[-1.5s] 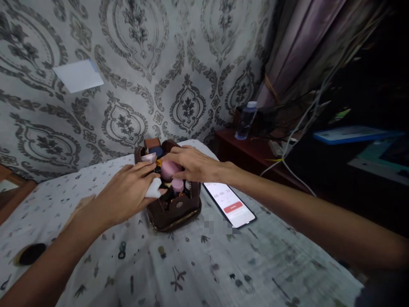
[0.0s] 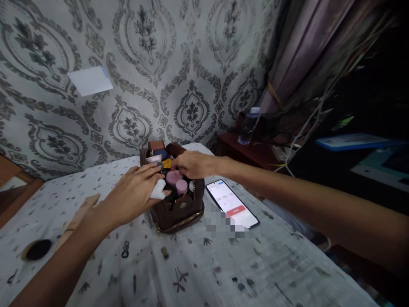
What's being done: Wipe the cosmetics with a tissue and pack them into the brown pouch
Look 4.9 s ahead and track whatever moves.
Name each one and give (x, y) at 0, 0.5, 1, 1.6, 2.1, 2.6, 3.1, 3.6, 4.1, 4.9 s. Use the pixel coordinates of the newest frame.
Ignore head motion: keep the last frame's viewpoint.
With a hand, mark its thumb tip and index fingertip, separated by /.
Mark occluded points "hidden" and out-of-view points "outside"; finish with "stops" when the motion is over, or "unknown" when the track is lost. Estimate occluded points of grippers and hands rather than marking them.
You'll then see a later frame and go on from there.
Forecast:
white tissue: (158, 190) (119, 215) (106, 261) (98, 240) (112, 207) (114, 239) (107, 263) (104, 266) (104, 267) (117, 273)
small yellow jar: hidden (96, 211) (96, 211) (96, 211) (102, 229) (109, 252) (118, 282) (119, 276) (110, 292) (126, 267)
left hand: (163, 194)/(164, 177) (136, 201)/(140, 199) (120, 244)/(127, 248) (104, 233)/(110, 228) (111, 214)/(110, 205) (117, 233)/(118, 230) (117, 252)/(117, 254) (111, 259)/(120, 247) (102, 259)/(111, 267) (119, 272)/(129, 257)
right hand: (182, 172)/(172, 173) (194, 183)/(184, 192) (195, 184)/(180, 190) (188, 183)/(175, 185) (181, 227)/(168, 238) (108, 286)/(121, 252) outside/(122, 280) (119, 284)/(123, 266) outside/(112, 290) (119, 272)/(123, 251)

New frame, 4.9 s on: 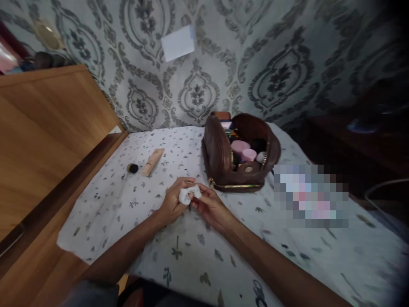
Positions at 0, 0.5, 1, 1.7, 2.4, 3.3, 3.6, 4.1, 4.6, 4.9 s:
white tissue: (189, 194) (178, 181) (185, 189) (190, 196) (181, 189) (130, 159) (132, 169) (173, 186) (193, 197) (192, 198)
small yellow jar: (191, 195) (184, 193) (194, 195) (218, 168) (248, 135) (241, 142) stops
black-lidded jar: (132, 169) (132, 169) (132, 169) (132, 169) (132, 169) (136, 169) (150, 176) (182, 193) (197, 201) (197, 205)
left hand: (191, 193)/(196, 190) (181, 180)/(181, 186) (192, 193)/(191, 194) (195, 197)/(200, 187) (190, 189)/(185, 199) (132, 161)/(132, 159) (132, 173)/(134, 168) (178, 182)/(179, 182) (191, 199)/(197, 184) (194, 198)/(197, 196)
right hand: (191, 193)/(189, 185) (182, 203)/(188, 188) (189, 199)/(190, 192) (187, 205)/(191, 197) (243, 141)/(246, 132) (233, 157)/(227, 156) (192, 204)/(188, 207) (183, 216)/(185, 190) (191, 210)/(195, 200) (187, 211)/(193, 203)

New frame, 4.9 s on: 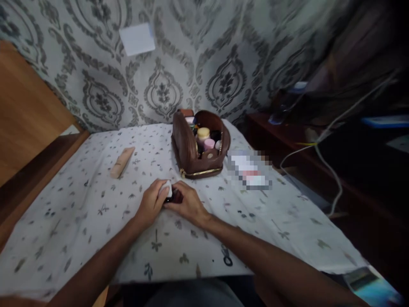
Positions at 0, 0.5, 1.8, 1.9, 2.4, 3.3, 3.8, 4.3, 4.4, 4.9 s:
white tissue: (167, 188) (161, 187) (157, 188) (156, 188) (160, 195) (161, 190) (161, 189) (163, 193) (161, 195) (163, 198)
black-lidded jar: (172, 196) (166, 194) (162, 201) (161, 201) (169, 189) (169, 191) (169, 185) (169, 188) (168, 190) (187, 175)
left hand: (168, 188)/(171, 186) (164, 184)/(164, 189) (164, 186)/(160, 192) (164, 185)/(159, 191) (163, 182)/(159, 194) (162, 184)/(162, 190) (162, 184)/(163, 189) (168, 193)/(167, 183) stops
right hand: (163, 203)/(168, 193) (162, 204)/(165, 189) (167, 209)/(164, 195) (166, 209)/(164, 195) (165, 197)/(173, 186) (165, 196)/(164, 182) (172, 184)/(169, 177) (169, 189)/(170, 187) (168, 194)/(168, 190) (191, 184)/(184, 165)

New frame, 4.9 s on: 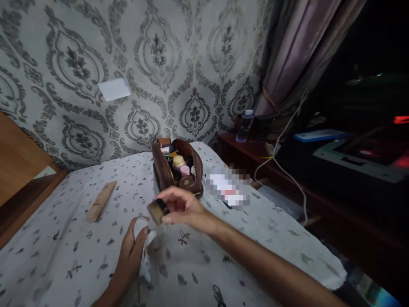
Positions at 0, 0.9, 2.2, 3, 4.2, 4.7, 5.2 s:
white tissue: (143, 237) (149, 233) (149, 235) (161, 223) (167, 220) stops
small yellow jar: (178, 161) hidden (178, 154) (169, 226) (182, 164) (173, 162) (180, 167)
black-lidded jar: (158, 211) (174, 166) (176, 171) stops
left hand: (146, 224)/(147, 220) (155, 228)/(156, 223) (154, 229)/(155, 220) (166, 212)/(167, 204) (172, 206)/(171, 205) (174, 209)/(174, 211) (177, 210)/(176, 207)
right hand: (162, 221)/(158, 199) (174, 173)/(170, 162) (177, 159)/(177, 152) (166, 233)/(165, 228) (179, 171)/(182, 162) (174, 169)/(171, 160) (179, 172)/(175, 163)

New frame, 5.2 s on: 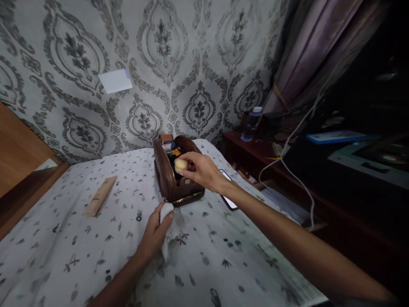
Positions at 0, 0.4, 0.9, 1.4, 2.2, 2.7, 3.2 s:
white tissue: (167, 220) (184, 200) (184, 207) (184, 208) (185, 210) stops
small yellow jar: (181, 165) (188, 169) (191, 156) (187, 144) (181, 141) (181, 144) (180, 145)
left hand: (177, 211)/(176, 207) (187, 202)/(183, 182) (185, 211)/(185, 186) (184, 214)/(186, 188) (184, 216)/(184, 190) stops
right hand: (179, 171)/(176, 161) (186, 175)/(182, 163) (190, 162)/(187, 152) (188, 149)/(185, 141) (181, 146)/(180, 140) stops

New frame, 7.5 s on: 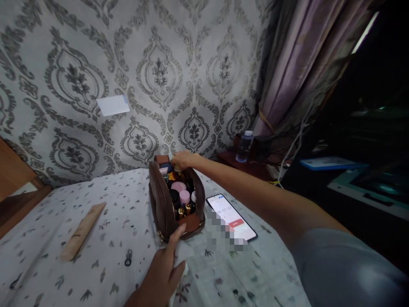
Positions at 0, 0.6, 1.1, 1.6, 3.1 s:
white tissue: (182, 258) (162, 238) (70, 235) hidden (137, 283)
beige cosmetic tube: (83, 231) (83, 231) (80, 225) (102, 264) (109, 284)
left hand: (182, 259)/(177, 225) (160, 248)/(165, 219) (74, 237)/(71, 231) unknown
right hand: (181, 169)/(174, 168) (177, 165)/(171, 163) (131, 279)/(120, 284) (116, 304)/(110, 282) (143, 298)/(144, 291)

